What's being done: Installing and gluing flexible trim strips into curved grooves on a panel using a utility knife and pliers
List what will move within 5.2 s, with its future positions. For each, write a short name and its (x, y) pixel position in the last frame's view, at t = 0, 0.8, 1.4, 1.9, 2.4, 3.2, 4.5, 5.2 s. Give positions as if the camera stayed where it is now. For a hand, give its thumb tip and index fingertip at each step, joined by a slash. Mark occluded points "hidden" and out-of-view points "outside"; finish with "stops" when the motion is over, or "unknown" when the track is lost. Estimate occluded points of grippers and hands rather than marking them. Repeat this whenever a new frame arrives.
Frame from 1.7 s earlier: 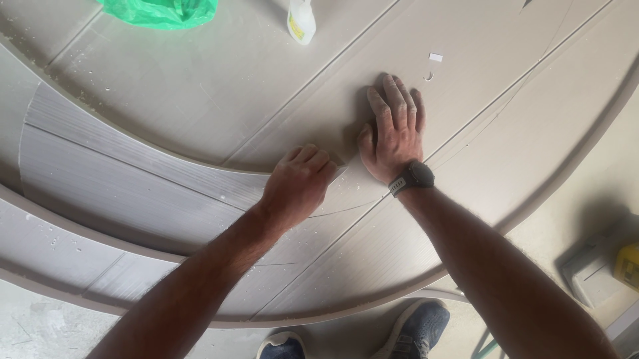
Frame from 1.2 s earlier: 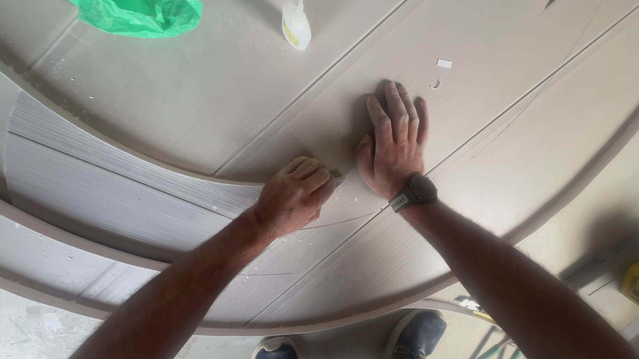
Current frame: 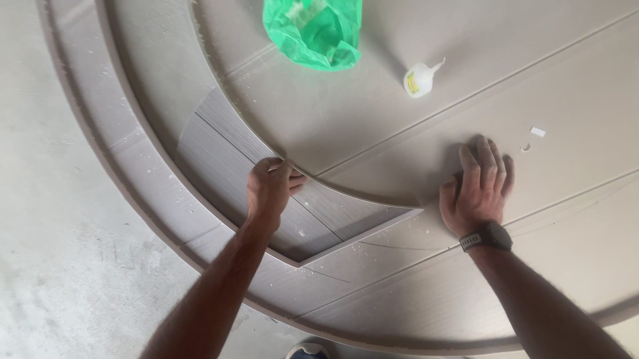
left hand: (289, 162)/(286, 161) (297, 160)/(303, 171) (299, 160)/(304, 169) (285, 164)/(274, 161) (288, 162)/(279, 155) (291, 162)/(299, 163) (285, 163)/(297, 166) (293, 166)/(304, 168)
right hand: (453, 181)/(461, 148) (457, 182)/(464, 150) (360, 164)/(331, 162) (354, 171)/(330, 164) (355, 176)/(331, 172) (363, 185)/(327, 169) (317, 19)/(321, 18) (279, 140)/(278, 142)

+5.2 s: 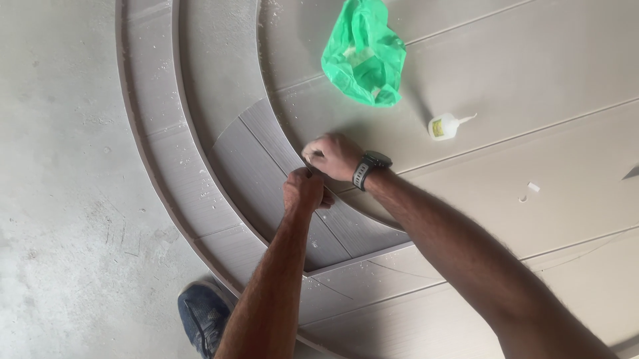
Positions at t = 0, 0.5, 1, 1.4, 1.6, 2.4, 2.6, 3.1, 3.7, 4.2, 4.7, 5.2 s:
small white glue bottle with yellow label: (443, 127) (443, 127) (443, 127) (443, 127) (443, 127) (443, 134) (398, 156) (364, 163) (356, 164) (357, 165) (355, 166) (351, 163)
left hand: (321, 180)/(327, 184) (326, 178)/(330, 182) (331, 174)/(330, 183) (330, 173)/(330, 183) (331, 177)/(330, 182) (327, 181)/(328, 185) (331, 182)/(330, 188) (328, 181)/(328, 187) (334, 182)/(331, 187) (328, 181)/(329, 187) stops
right hand: (310, 156)/(308, 157) (328, 158)/(313, 154) (324, 164)/(305, 160) (319, 159)/(304, 153) (325, 142)/(326, 137) (418, 138)/(432, 129) (392, 166)/(395, 151) (364, 168)/(364, 150) (356, 169)/(358, 151) (358, 168)/(359, 151) (356, 170)/(357, 154) (352, 168)/(354, 150)

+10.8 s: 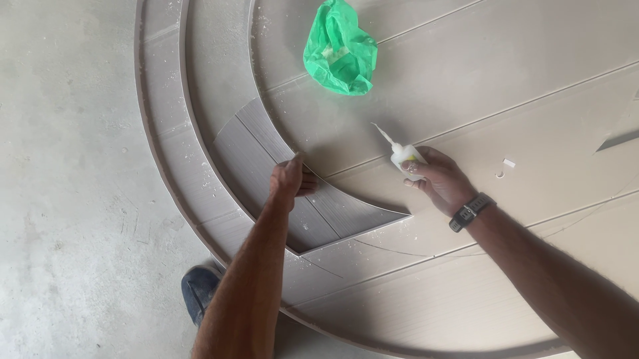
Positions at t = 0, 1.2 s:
small white glue bottle with yellow label: (408, 162) outside
left hand: (306, 154)/(312, 169) outside
right hand: (402, 167)/(404, 156) outside

